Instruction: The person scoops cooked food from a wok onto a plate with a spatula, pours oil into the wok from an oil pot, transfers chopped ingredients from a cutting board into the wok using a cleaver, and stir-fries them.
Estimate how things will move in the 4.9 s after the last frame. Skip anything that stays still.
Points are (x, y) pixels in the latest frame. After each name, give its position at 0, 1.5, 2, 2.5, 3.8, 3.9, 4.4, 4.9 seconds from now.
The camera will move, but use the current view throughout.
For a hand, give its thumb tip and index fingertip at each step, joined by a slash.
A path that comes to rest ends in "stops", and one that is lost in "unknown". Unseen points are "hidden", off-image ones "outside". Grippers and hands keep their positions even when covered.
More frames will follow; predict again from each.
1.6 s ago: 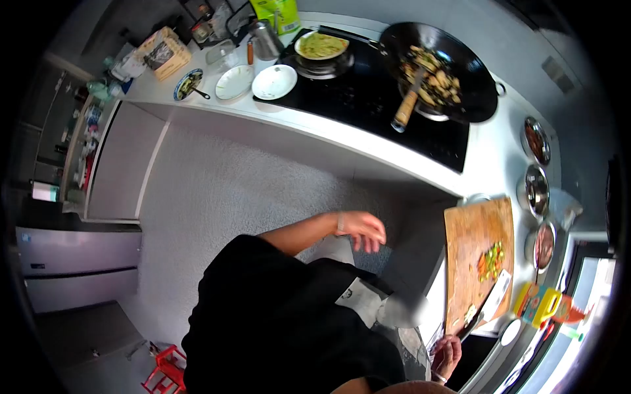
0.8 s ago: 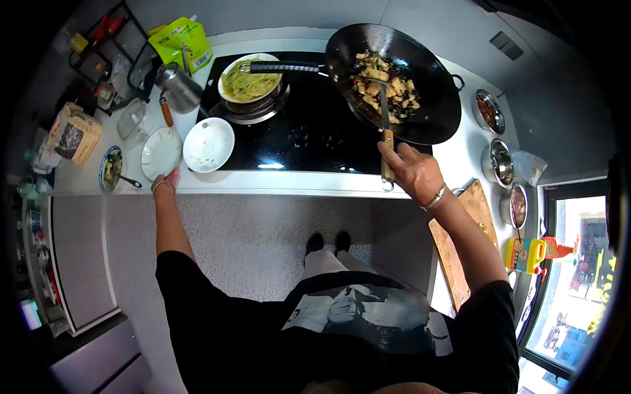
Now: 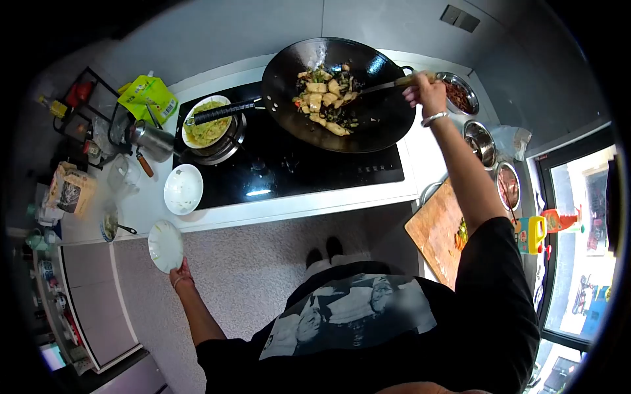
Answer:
white plate with green leaf pattern: (166, 246) (220, 244) (228, 245) (265, 221) (317, 146) (322, 139) (329, 125) (332, 121)
metal spatula with wooden handle: (380, 87) (374, 85) (402, 78) (378, 75) (405, 87) (413, 86) (416, 102) (425, 95)
left hand: (175, 265)/(175, 259) (211, 273)/(206, 259) (214, 274)/(212, 260) (241, 247)/(239, 232) (287, 161)/(288, 152) (293, 152)/(294, 145) (301, 142)/(302, 132) (303, 143)/(303, 127)
right hand: (415, 71)/(409, 79) (390, 86)/(388, 88) (442, 70)/(438, 71) (424, 84)/(413, 73) (476, 95)/(462, 94) (487, 95)/(470, 93) (500, 137)/(484, 120) (510, 170)/(508, 149)

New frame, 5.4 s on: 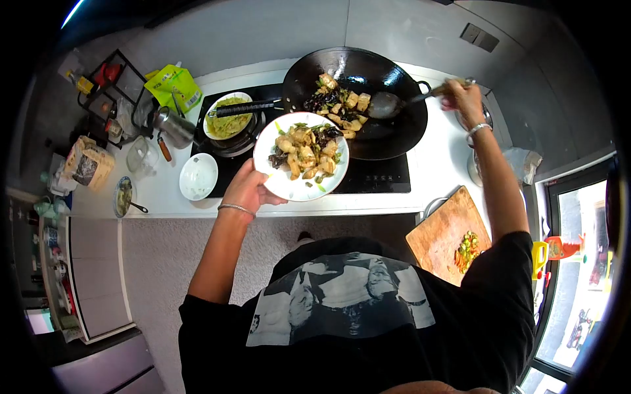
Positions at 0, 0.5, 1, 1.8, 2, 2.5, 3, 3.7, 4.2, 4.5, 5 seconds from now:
white plate with green leaf pattern: (301, 157) (281, 171) (284, 172) (287, 173) (293, 169) (295, 165) (301, 158) (325, 153) (327, 147) (316, 155) (293, 174)
metal spatula with wooden handle: (418, 98) (370, 72) (422, 89) (373, 107) (372, 102) (394, 113) (395, 137) (387, 91) (425, 55) (434, 104) (366, 64)
left hand: (267, 174)/(269, 155) (248, 193)/(250, 174) (250, 192)/(253, 174) (255, 195)/(259, 178) (259, 190)/(263, 173) (258, 181)/(265, 166) (268, 166)/(273, 159) (288, 166)/(295, 153) (291, 165)/(297, 147) (280, 175)/(284, 154) (259, 196)/(259, 173)
right hand: (446, 79)/(442, 84) (384, 84)/(378, 73) (447, 64)/(444, 69) (415, 103)/(409, 105) (409, 102)/(401, 102) (444, 118)/(435, 117) (487, 135)/(464, 130) (464, 21)/(455, 36) (499, 35)/(487, 40) (463, 74)/(459, 83) (385, 77)/(379, 68)

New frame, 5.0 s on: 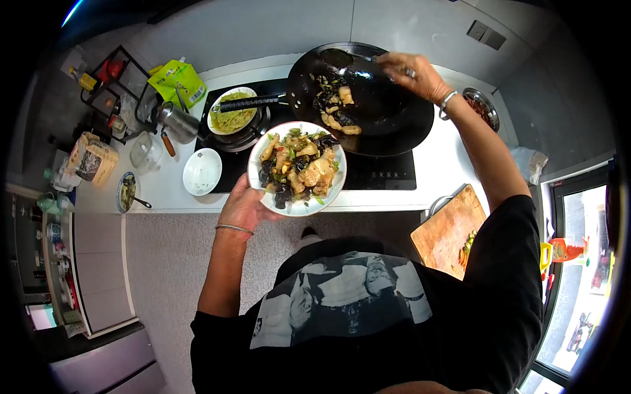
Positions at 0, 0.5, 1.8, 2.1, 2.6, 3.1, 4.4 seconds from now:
white plate with green leaf pattern: (297, 168) (282, 180) (299, 176) (308, 171) (310, 163) (309, 158) (242, 198)
metal spatula with wooden handle: (370, 59) (429, 91) (349, 162) (323, 165) (435, 92) (418, 122) (393, 151)
left hand: (263, 191)/(263, 168) (249, 203)/(250, 182) (264, 187)/(271, 173) (272, 183)/(281, 165) (275, 181)/(281, 160) (279, 179)/(282, 162) (215, 226)/(216, 202)
right hand: (388, 72)/(383, 64) (452, 63)/(447, 71) (475, 113)/(442, 103) (451, 56)/(438, 80) (561, 78)/(530, 71) (522, 86)/(498, 86) (440, 109)/(432, 130)

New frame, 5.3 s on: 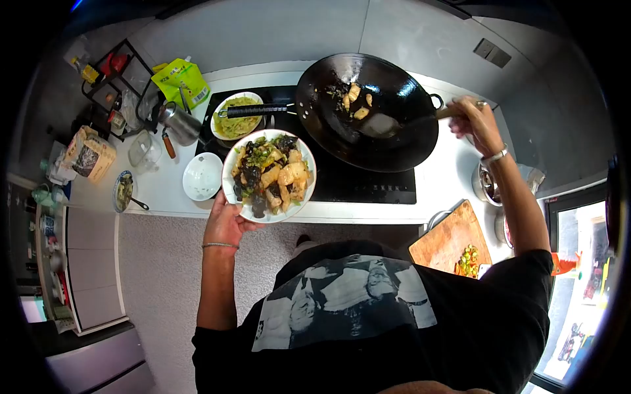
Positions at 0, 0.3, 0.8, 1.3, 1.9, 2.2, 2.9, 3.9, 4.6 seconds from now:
white plate with green leaf pattern: (269, 175) (274, 175) (293, 167) (326, 152) (332, 141) (329, 142) (295, 175) (298, 168) (349, 128)
metal spatula with wooden handle: (420, 119) (380, 113) (385, 115) (395, 139) (420, 138) (436, 114) (376, 89) (372, 106) (420, 95)
left hand: (240, 202)/(237, 182) (244, 200)/(243, 180) (260, 188)/(264, 164) (292, 163)/(296, 153) (297, 158)/(302, 140) (292, 163)/(296, 142) (262, 200)/(263, 177) (266, 190)/(268, 167) (319, 137)/(320, 130)
right hand: (456, 99)/(448, 107) (423, 119)/(415, 116) (452, 132)/(437, 125) (469, 192)/(460, 164) (494, 212)/(489, 187) (488, 128)/(478, 123) (397, 119)/(391, 106) (424, 110)/(413, 108) (496, 64)/(473, 65)

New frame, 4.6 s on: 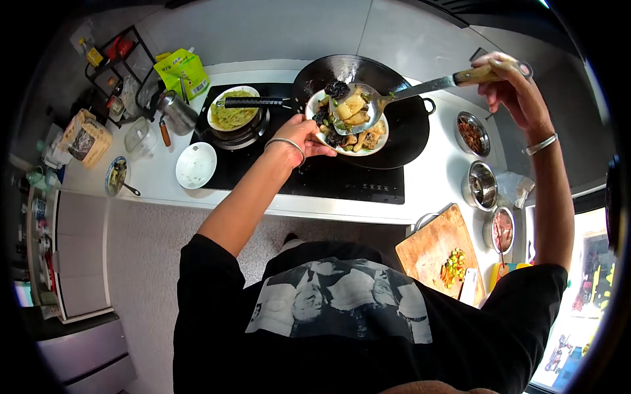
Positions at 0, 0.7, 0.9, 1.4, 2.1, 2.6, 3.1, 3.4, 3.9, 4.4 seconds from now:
white plate with green leaf pattern: (347, 122) (351, 114) (351, 114) (352, 111) (293, 160) (279, 164) (281, 164) (291, 163) (296, 169) (300, 167)
metal spatula with wooden handle: (422, 89) (423, 45) (429, 36) (436, 33) (382, 105) (385, 72) (364, 75) (381, 74) (381, 74) (367, 73)
left hand: (316, 128)/(317, 123) (322, 120)/(322, 114) (322, 123)/(325, 113) (319, 121)/(324, 109) (260, 178)/(260, 158) (251, 185)/(251, 169) (255, 183)/(253, 169) (267, 182)/(263, 165) (273, 186)/(271, 171) (275, 186)/(274, 171)
right hand: (498, 62)/(476, 63) (487, 7)/(477, 13) (496, 4)/(488, 11) (514, 41)/(495, 28) (428, 88)/(421, 96) (412, 60)/(409, 64) (397, 102)/(390, 90) (410, 95)/(403, 85) (407, 83)/(397, 76) (397, 83)/(387, 76)

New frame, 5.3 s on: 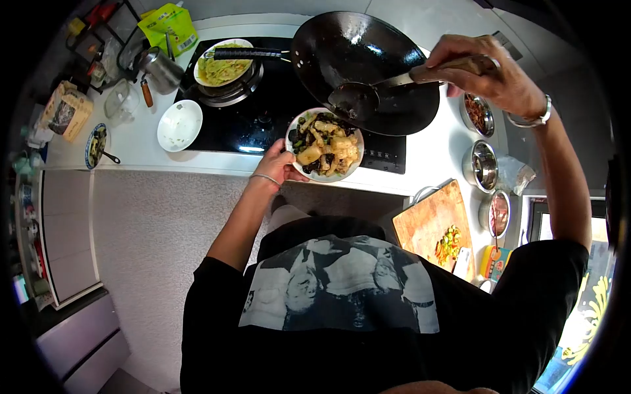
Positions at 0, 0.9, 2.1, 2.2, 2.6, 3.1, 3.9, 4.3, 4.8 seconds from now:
white plate with green leaf pattern: (324, 145) (321, 150) (119, 128) stops
metal spatula with wooden handle: (399, 81) (413, 93) (411, 85) (411, 85) (407, 91) (396, 104) (385, 97) stops
left hand: (294, 156)/(296, 142) (291, 168)/(292, 146) (114, 152)/(110, 145) (117, 149)/(112, 142) (119, 148)/(119, 143) (115, 151)/(121, 148) (131, 177)/(134, 177) (148, 197)/(153, 196) (174, 204)/(180, 205)
right hand: (452, 78)/(437, 66) (516, 93)/(496, 81) (459, 88)/(453, 88) (456, 88)/(451, 88) (451, 94)/(446, 94) (430, 117)/(427, 116) (286, 113)/(297, 106) (292, 115)/(292, 106) (293, 114)/(293, 113)

